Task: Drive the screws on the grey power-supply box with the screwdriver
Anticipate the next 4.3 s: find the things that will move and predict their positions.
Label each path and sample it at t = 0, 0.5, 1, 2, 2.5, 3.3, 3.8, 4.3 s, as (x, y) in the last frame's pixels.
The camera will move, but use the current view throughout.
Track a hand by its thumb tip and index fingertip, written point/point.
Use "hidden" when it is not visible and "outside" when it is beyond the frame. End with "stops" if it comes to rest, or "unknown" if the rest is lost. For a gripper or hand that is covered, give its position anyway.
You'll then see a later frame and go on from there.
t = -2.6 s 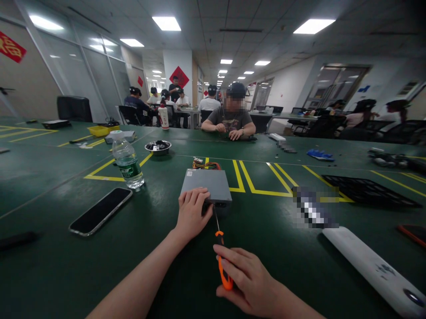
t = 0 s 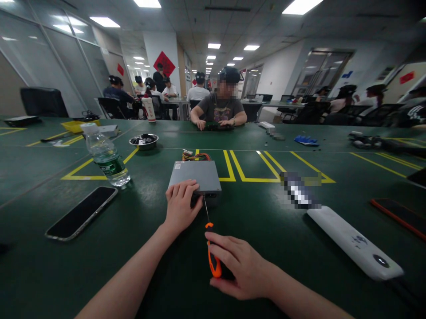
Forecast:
right hand: (213, 285)/(207, 250) (213, 282)/(205, 250) (214, 277)/(205, 251) (209, 277)/(201, 253) (206, 284)/(200, 254) (210, 284)/(207, 253) (212, 279)/(211, 250) (208, 284)/(208, 252)

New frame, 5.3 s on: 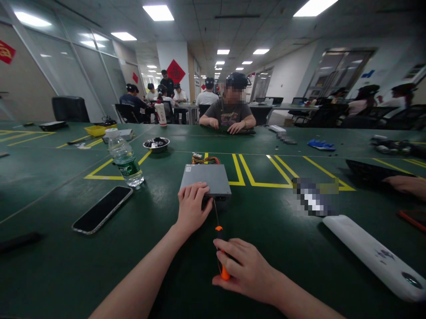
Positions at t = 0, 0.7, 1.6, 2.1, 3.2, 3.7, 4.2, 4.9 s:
orange and black screwdriver: (220, 238) (215, 239) (217, 238) (224, 241) (241, 235) (233, 238) (232, 240) (230, 239)
right hand: (214, 282)/(215, 259) (211, 292)/(208, 251) (215, 286)/(217, 264) (226, 282)/(224, 263) (245, 266)/(243, 252) (235, 277)/(228, 256) (229, 278)/(227, 256) (228, 279)/(222, 257)

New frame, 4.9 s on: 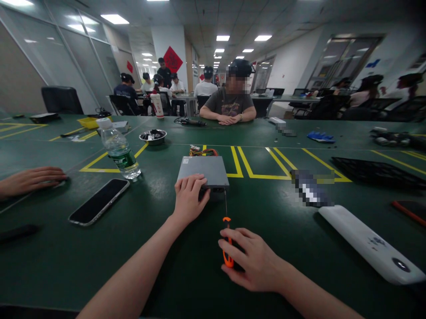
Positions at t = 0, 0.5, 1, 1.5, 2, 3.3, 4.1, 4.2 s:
orange and black screwdriver: (227, 229) (227, 229) (228, 228) (229, 229) (227, 229) (227, 228) (217, 229) (217, 229)
right hand: (225, 267)/(219, 246) (225, 270)/(222, 246) (225, 269)/(224, 245) (227, 264)/(226, 246) (224, 267)/(224, 244) (222, 266)/(218, 245) (217, 268)/(211, 247) (215, 267)/(210, 248)

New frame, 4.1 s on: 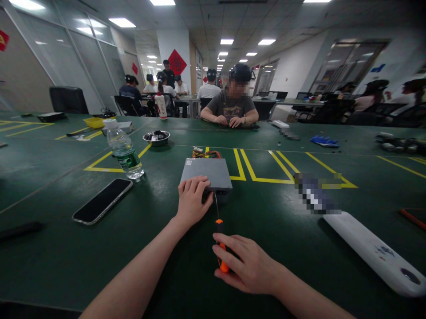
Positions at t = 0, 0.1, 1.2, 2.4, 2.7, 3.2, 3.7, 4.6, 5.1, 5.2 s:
right hand: (220, 272)/(214, 251) (218, 271)/(213, 251) (217, 269)/(210, 251) (223, 280)/(220, 241) (219, 271)/(211, 251) (221, 270)/(210, 255) (220, 270)/(211, 256) (218, 270)/(209, 252) (217, 271)/(208, 252) (218, 271)/(212, 252)

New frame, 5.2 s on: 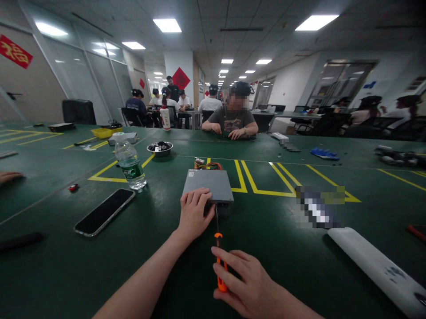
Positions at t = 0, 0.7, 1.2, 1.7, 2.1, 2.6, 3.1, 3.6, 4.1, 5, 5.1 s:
right hand: (220, 292)/(214, 270) (217, 293)/(213, 266) (215, 291)/(210, 266) (218, 292)/(212, 267) (217, 295)/(211, 269) (216, 295)/(210, 270) (217, 293)/(214, 270) (214, 294)/(212, 268) (216, 298)/(215, 268) (221, 292)/(219, 264) (221, 292)/(219, 262)

